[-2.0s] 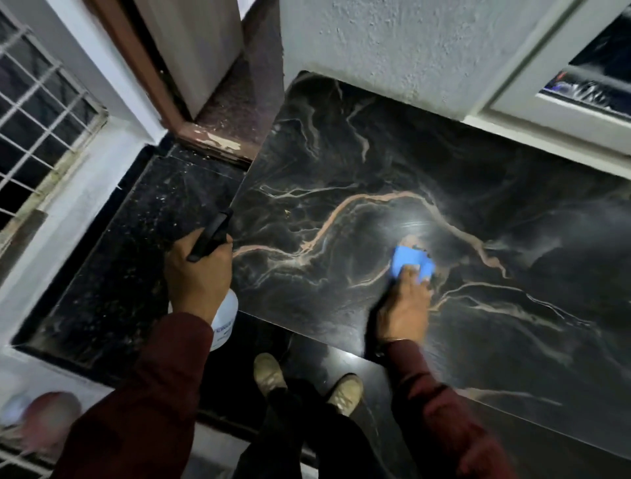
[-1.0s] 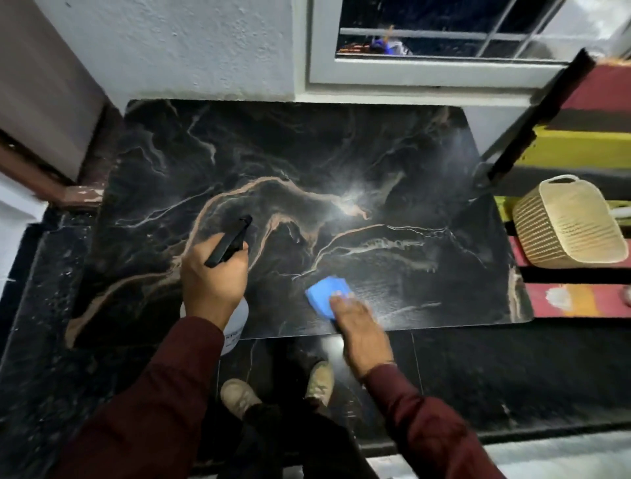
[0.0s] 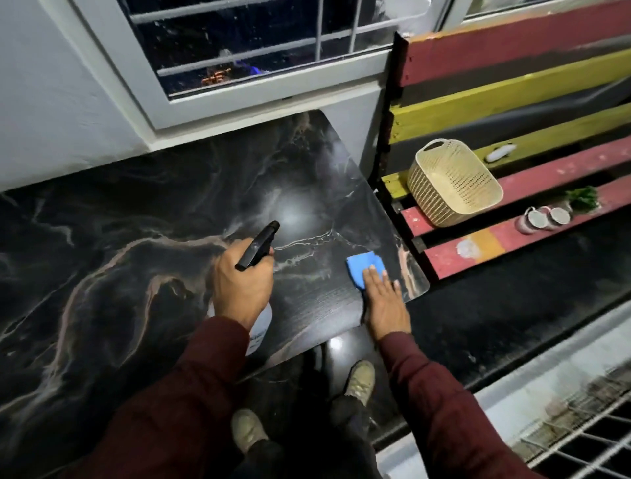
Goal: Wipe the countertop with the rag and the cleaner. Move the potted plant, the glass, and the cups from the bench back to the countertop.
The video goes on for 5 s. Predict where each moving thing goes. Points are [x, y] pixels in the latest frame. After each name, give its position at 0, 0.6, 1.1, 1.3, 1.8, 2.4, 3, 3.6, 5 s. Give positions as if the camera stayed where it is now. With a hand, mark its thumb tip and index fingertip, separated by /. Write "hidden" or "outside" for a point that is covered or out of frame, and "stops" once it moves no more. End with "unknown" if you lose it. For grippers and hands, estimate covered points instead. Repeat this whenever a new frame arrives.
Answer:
clear spray bottle with black trigger: [250, 301] [356, 246] [418, 200] [449, 187] [515, 182] [548, 141] [475, 141] [441, 168] [442, 172]
blue rag: [366, 270] [466, 250] [495, 179] [531, 161] [605, 154] [593, 166] [522, 169] [470, 194] [452, 200]
left hand: [267, 250]/[269, 259] [393, 191]/[387, 205] [476, 143]/[488, 131] [518, 132]/[531, 121] [603, 114]/[618, 107] [603, 86]/[583, 88] [505, 114]/[496, 110] [458, 151]/[450, 147] [467, 147]/[462, 138]
right hand: [377, 298]/[367, 274] [482, 246]/[477, 249] [535, 178]/[511, 168] [567, 163]/[548, 143] outside [613, 160]/[622, 157] [533, 161]/[539, 160] [479, 180]/[473, 181] [493, 176]/[483, 166]

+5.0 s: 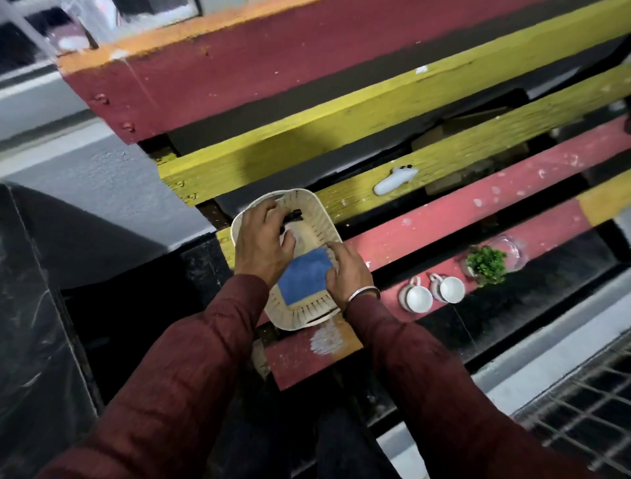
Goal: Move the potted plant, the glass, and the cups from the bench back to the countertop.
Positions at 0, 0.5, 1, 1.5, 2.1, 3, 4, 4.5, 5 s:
small green potted plant: [485, 265] [485, 265] [485, 265] [493, 271] [500, 256] [435, 143] hidden outside outside
shallow clear glass dish: [508, 254] [508, 254] [508, 254] [507, 255] [513, 250] [543, 155] outside outside outside
left hand: [287, 234]/[284, 214] [392, 263]/[395, 222] [492, 277]/[484, 238] [489, 277]/[498, 259] [499, 266]/[500, 248] [488, 197]/[435, 165] unknown
right hand: [335, 274]/[330, 248] [445, 287]/[480, 238] [533, 281]/[555, 252] [496, 268]/[524, 236] [504, 254]/[527, 237] [517, 207]/[591, 109] outside outside outside

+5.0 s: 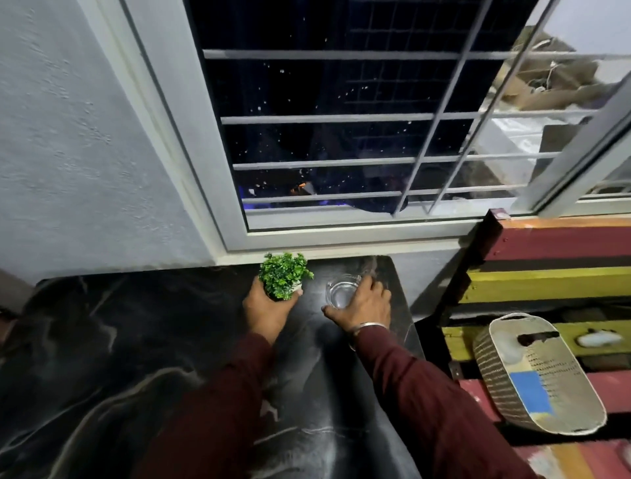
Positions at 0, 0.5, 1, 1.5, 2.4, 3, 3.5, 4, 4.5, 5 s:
shallow clear glass dish: [344, 293] [331, 279] stops
left hand: [301, 293]/[277, 279] [297, 289]/[282, 274] [284, 303]/[266, 269] [288, 298]/[266, 257] outside outside outside outside outside outside
right hand: [324, 306]/[367, 280] [313, 289]/[347, 269] [308, 289]/[348, 255] [338, 286]/[373, 242] outside outside outside outside outside outside

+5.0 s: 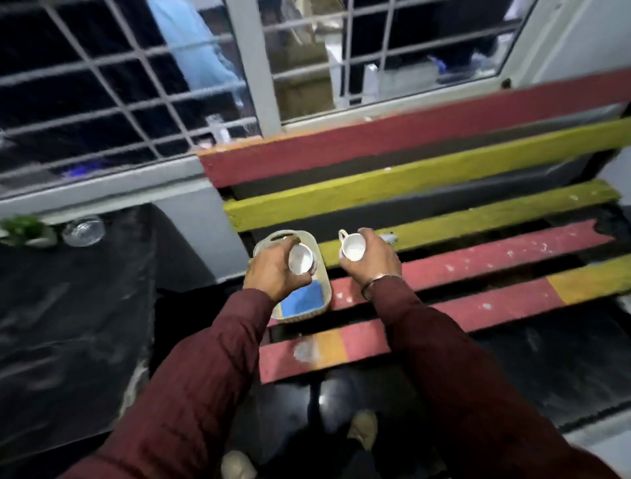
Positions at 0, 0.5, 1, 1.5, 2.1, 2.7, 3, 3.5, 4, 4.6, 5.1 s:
small white cup: [300, 259] [19, 282] outside outside outside outside outside outside outside outside outside
small white cup: [353, 247] [123, 254] outside outside outside outside outside outside outside outside outside
left hand: [315, 272]/[301, 243] [32, 296]/[3, 274] outside outside outside outside outside outside outside outside outside
right hand: [341, 259]/[357, 243] [91, 277]/[130, 245] outside outside outside outside outside outside outside outside outside

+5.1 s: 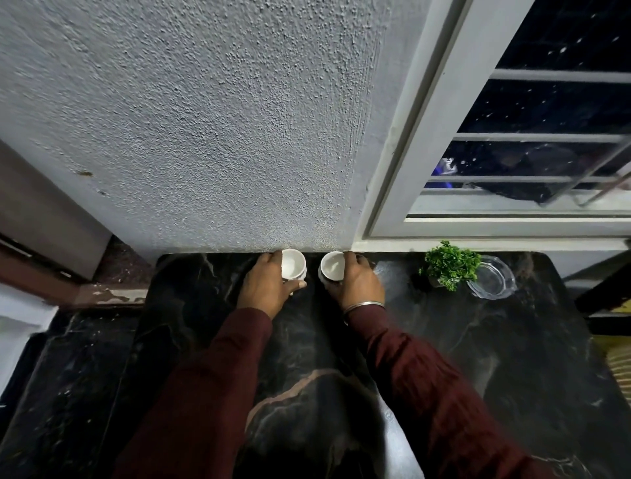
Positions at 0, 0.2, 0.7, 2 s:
small white cup: [292, 266] [292, 265] [293, 266] [294, 302]
small white cup: [333, 267] [334, 267] [335, 267] [343, 295]
left hand: [303, 284]/[282, 255] [299, 280]/[282, 257] [302, 281]/[285, 257] [271, 324]/[263, 267]
right hand: [324, 280]/[345, 261] [323, 276]/[347, 262] [325, 275]/[349, 261] [369, 315]/[383, 288]

